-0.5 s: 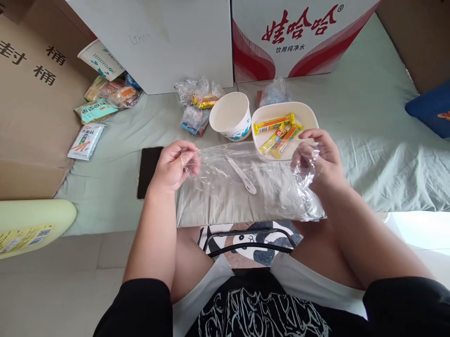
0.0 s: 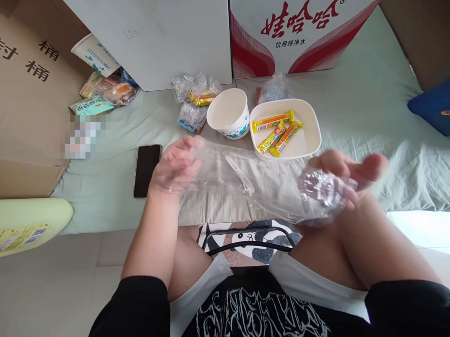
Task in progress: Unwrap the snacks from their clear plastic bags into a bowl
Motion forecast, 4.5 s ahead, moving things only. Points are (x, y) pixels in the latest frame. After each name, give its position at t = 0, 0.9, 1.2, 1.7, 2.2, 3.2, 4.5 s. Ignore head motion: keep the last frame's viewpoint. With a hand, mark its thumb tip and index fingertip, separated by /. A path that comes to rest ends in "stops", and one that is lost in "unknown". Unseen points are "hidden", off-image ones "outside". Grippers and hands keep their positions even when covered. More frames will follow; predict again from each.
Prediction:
clear plastic wrap: (257, 185) (260, 173) (259, 180) (255, 185) (242, 164) (261, 150) hidden
left hand: (192, 160)/(193, 146) (229, 158)/(257, 162) (258, 167)/(252, 159) (231, 163)/(228, 168) (231, 154)/(215, 146) (247, 160)/(240, 149) (191, 156)/(193, 159)
right hand: (363, 145)/(317, 173) (269, 159)/(270, 163) (268, 160)/(268, 165) (271, 162)/(277, 174) (258, 165)/(264, 149) (268, 164)/(276, 163) (219, 139)/(223, 135)

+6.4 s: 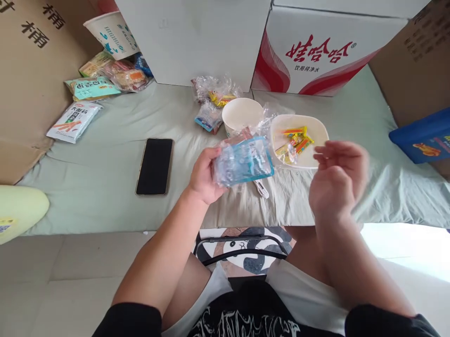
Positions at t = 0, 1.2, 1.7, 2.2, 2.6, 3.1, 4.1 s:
clear plastic wrap: (243, 159) (258, 176) (245, 159) (210, 139) (244, 152) (234, 147) (248, 165)
white utility knife: (261, 187) (261, 187) (261, 187) (268, 171) (264, 167) (262, 171) hidden
light blue snack packet: (247, 161) (258, 187) (245, 164) (213, 143) (245, 155) (236, 152) (270, 167)
brown snack packet: (238, 139) hidden hidden hidden hidden hidden (260, 177)
left hand: (229, 144)/(240, 143) (268, 159)/(254, 161) (252, 162)/(242, 144) (214, 139)/(197, 125) (251, 153)/(233, 137) (237, 144)/(219, 127) (232, 159)/(232, 141)
right hand: (319, 171)/(320, 141) (263, 190)/(256, 181) (268, 181)/(269, 172) (272, 182)/(270, 175) (269, 184)/(265, 174) (273, 182)/(265, 169) (287, 179)/(290, 158)

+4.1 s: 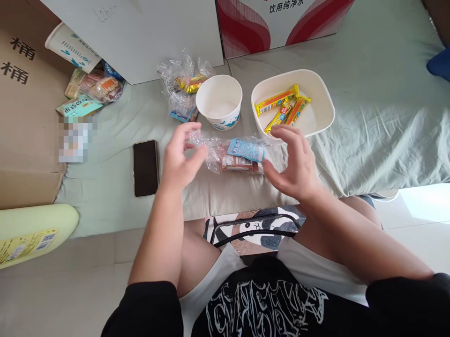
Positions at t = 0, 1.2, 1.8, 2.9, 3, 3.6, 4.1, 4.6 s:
clear plastic wrap: (224, 153) (230, 184) (233, 182) (226, 168) (226, 165) (248, 160) (242, 159) (234, 161)
light blue snack packet: (246, 150) (245, 160) (331, 96) stops
brown snack packet: (238, 163) (235, 171) (305, 112) (302, 116) stops
left hand: (205, 149)/(201, 130) (217, 143)/(212, 151) (199, 136)/(194, 144) (184, 134)/(178, 140) (189, 140)/(181, 143) (195, 139)/(185, 133) (179, 131)/(169, 133) (179, 138)/(167, 135)
right hand: (269, 160)/(265, 135) (252, 170)/(239, 155) (318, 128)/(333, 82) (266, 166)/(270, 128) (266, 158)/(269, 136) (302, 119)/(294, 132) (306, 125)/(306, 125) (300, 135)/(304, 127)

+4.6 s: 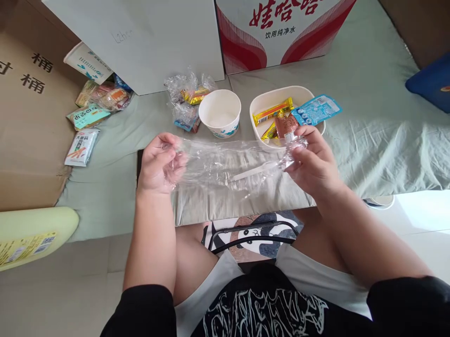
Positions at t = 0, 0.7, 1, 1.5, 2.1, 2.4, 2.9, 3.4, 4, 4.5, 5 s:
clear plastic wrap: (233, 167) (228, 221) (225, 203) (241, 184) (254, 177) (245, 173) (239, 161) (240, 167) (251, 151) (209, 137) hidden
left hand: (183, 145)/(173, 142) (194, 163)/(184, 159) (213, 177)/(202, 169) (190, 131)/(208, 139) (233, 165)/(230, 166) (223, 151)/(223, 164) (236, 163)/(231, 153) (220, 155)/(218, 168) (259, 165)/(245, 147) (206, 121)/(199, 139) (220, 122)/(218, 123)
right hand: (292, 145)/(296, 137) (287, 145)/(290, 148) (262, 175)/(259, 156) (245, 178)/(253, 175) (271, 158)/(274, 163) (261, 163)/(266, 139) (256, 165)/(260, 160) (271, 152)/(265, 164) (262, 164)/(265, 164) (274, 147)/(276, 140) (293, 133)/(290, 133)

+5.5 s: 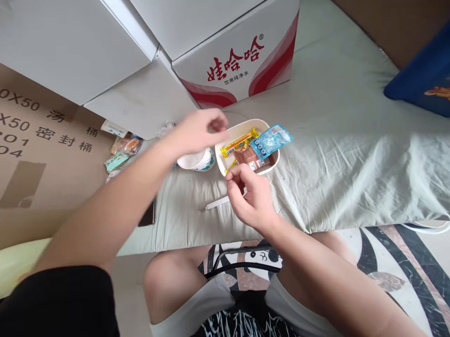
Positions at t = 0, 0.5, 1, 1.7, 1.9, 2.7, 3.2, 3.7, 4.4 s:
clear plastic wrap: (172, 157) (172, 157) (172, 157) (172, 157) (172, 157) (185, 183) (195, 193) (186, 188) hidden
white utility knife: (219, 202) (219, 202) (219, 202) (219, 202) (219, 202) (219, 202) (219, 202) (211, 205) (208, 200)
light blue snack packet: (271, 141) (257, 137) (266, 156) stops
blue snack packet: hidden hidden hidden hidden hidden (153, 201) (171, 208) (166, 198) hidden
left hand: (221, 135)/(221, 126) (247, 140)/(252, 127) (255, 147)/(250, 147) (163, 209)/(168, 220) (130, 205)/(141, 217) (147, 193)/(143, 204) (169, 200)/(170, 189) (162, 195)/(166, 190) unknown
right hand: (231, 184)/(228, 185) (237, 190)/(234, 189) (237, 194)/(234, 193) (224, 211)/(222, 213) (186, 212)/(180, 210) (177, 202)/(166, 198) (192, 222)/(175, 224) (218, 207)/(218, 203) (209, 212)/(213, 209)

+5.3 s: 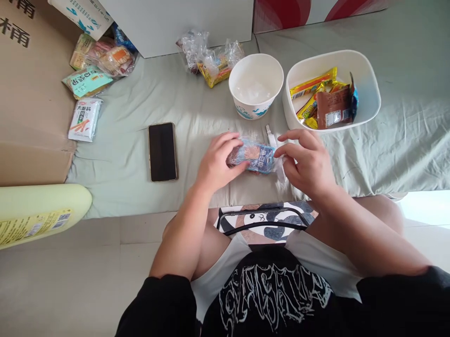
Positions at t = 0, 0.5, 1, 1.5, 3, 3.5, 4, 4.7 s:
clear plastic wrap: (257, 157) (225, 145) (246, 148) (235, 153) (242, 158) (242, 159) (247, 163) (253, 171)
blue snack packet: (259, 157) (258, 158) (258, 158) (257, 162) hidden (331, 108) (354, 102) (354, 102)
brown snack packet: (238, 155) (239, 150) (239, 150) (241, 156) (368, 84) (328, 89) stops
left hand: (243, 160)/(238, 150) (218, 139)/(202, 125) (236, 164)/(224, 145) (211, 143)/(211, 148) (217, 140)/(212, 145) (218, 140)/(213, 146) (225, 143)/(219, 150) (239, 156)/(232, 141)
right hand: (289, 154)/(275, 158) (276, 163)/(269, 152) (307, 130)/(298, 116) (268, 162)/(255, 152) (341, 111)/(336, 94) (334, 109)/(330, 94) (310, 137)/(314, 112) (293, 142)/(295, 144)

